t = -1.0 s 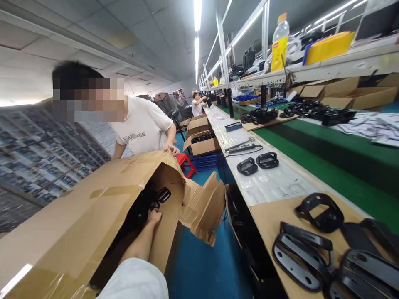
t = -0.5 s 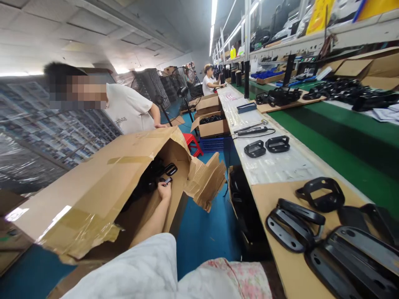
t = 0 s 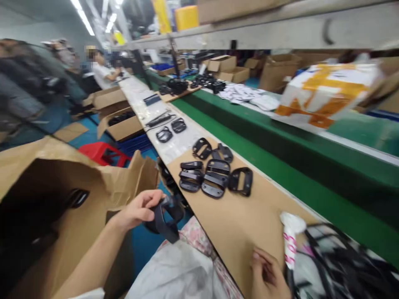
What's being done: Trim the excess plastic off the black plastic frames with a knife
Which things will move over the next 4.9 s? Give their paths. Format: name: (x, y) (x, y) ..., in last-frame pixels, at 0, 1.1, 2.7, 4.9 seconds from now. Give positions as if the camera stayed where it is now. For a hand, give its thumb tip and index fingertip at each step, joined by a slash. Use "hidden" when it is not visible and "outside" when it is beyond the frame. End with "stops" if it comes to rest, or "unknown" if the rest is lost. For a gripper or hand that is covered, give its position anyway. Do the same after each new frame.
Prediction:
black plastic frame: (166, 215) (244, 243) (276, 207) (286, 224)
black U-shaped handle strip: hidden (333, 283) (317, 222) (273, 221)
left hand: (155, 218)/(147, 207) (259, 235)/(267, 244) (281, 197)/(283, 206) (289, 216)/(287, 212)

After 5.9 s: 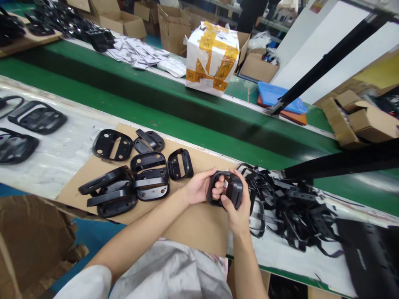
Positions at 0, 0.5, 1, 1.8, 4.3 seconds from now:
black plastic frame: (229, 189) (233, 188) (231, 190) (231, 186) (218, 216)
black U-shaped handle strip: (211, 187) (218, 183) (216, 184) (213, 184) (208, 210)
left hand: (220, 165)/(219, 180) (227, 174)/(225, 178) (229, 177)/(224, 178) (221, 166)/(218, 178) (210, 202)/(210, 199)
right hand: (221, 192)/(233, 172) (226, 191)/(238, 170) (225, 194)/(236, 172) (222, 191)/(232, 170) (213, 223)/(214, 207)

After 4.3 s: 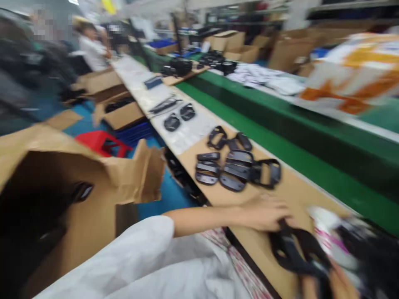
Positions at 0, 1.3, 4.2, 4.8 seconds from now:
black plastic frame: (300, 252) (294, 226) (286, 211) (301, 227)
hammer with white-wrapped head: (334, 243) outside (355, 273) (341, 242)
black U-shaped handle strip: (286, 235) (281, 210) (268, 192) (287, 210)
left hand: (292, 228)/(291, 226) (273, 208)/(292, 206) (298, 207)/(295, 210) (272, 216)/(280, 199)
right hand: (291, 253)/(297, 237) outside (317, 264)/(328, 251) (320, 230)/(311, 242)

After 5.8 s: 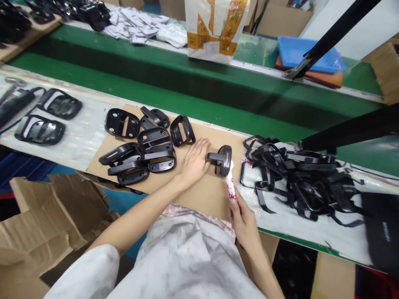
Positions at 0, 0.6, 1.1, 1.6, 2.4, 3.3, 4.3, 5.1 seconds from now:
black plastic frame: (223, 161) (223, 161) (223, 160) (223, 160) (226, 173) (224, 190) (210, 200) (194, 209)
hammer with white-wrapped head: (232, 194) (232, 192) (230, 191) (228, 191) (231, 175) stops
black U-shaped handle strip: (213, 157) (212, 158) (212, 156) (213, 156) (208, 161) (203, 185) (216, 173) (208, 174)
left hand: (207, 159)/(211, 143) (206, 160)/(212, 145) (206, 160)/(212, 145) (206, 160)/(212, 146) (209, 167)/(216, 166) (213, 185)/(215, 177) (184, 169)/(200, 190) (174, 165)/(184, 188)

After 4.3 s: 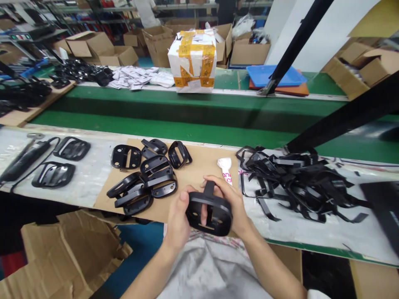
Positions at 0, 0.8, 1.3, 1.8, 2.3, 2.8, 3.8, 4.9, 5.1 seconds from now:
black plastic frame: (209, 213) (196, 224) (82, 192) (91, 160) (90, 153) stops
black plastic frame: (180, 154) (180, 154) (180, 154) (180, 154) (180, 154) (181, 157) (209, 176) (227, 190) (225, 193)
black U-shaped handle strip: (209, 188) (203, 189) (51, 191) (67, 172) (78, 159) (85, 150) stops
black U-shaped handle strip: hidden hidden hidden hidden (243, 155) (242, 156) (208, 180) (210, 188) (208, 193)
left hand: (183, 189)/(200, 206) (173, 187)/(186, 206) (16, 204)/(54, 193) (101, 162)/(97, 158) (104, 142)/(102, 148) (179, 156)/(187, 149) (201, 166)/(205, 168) (208, 175)/(213, 184) (208, 174)/(209, 188)
right hand: (214, 188)/(203, 180) (206, 197)/(198, 186) (203, 211)/(200, 207) (203, 212)/(200, 210) (205, 210)/(198, 210) (241, 162)/(240, 156) (222, 196)/(212, 190) (216, 196)/(225, 168) (216, 202)/(223, 172)

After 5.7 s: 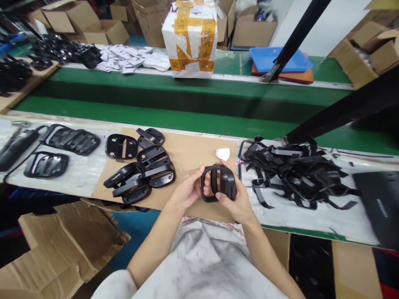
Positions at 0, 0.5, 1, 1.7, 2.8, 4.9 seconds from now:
black plastic frame: (223, 183) (234, 172) (227, 173) (231, 172) hidden (213, 154)
hammer with white-wrapped head: (224, 158) (224, 158) (224, 158) (224, 158) (224, 158) (238, 182)
black U-shaped handle strip: (204, 184) (213, 169) (207, 169) (213, 170) hidden (201, 151)
left hand: (207, 166)/(207, 179) (210, 177)/(214, 181) (210, 185)/(206, 183) (210, 180)/(214, 188) unknown
right hand: (214, 191)/(220, 162) (223, 176)/(236, 152) (220, 174)/(228, 154) (225, 176)/(230, 153) (206, 188)/(215, 157) (225, 191)/(228, 182)

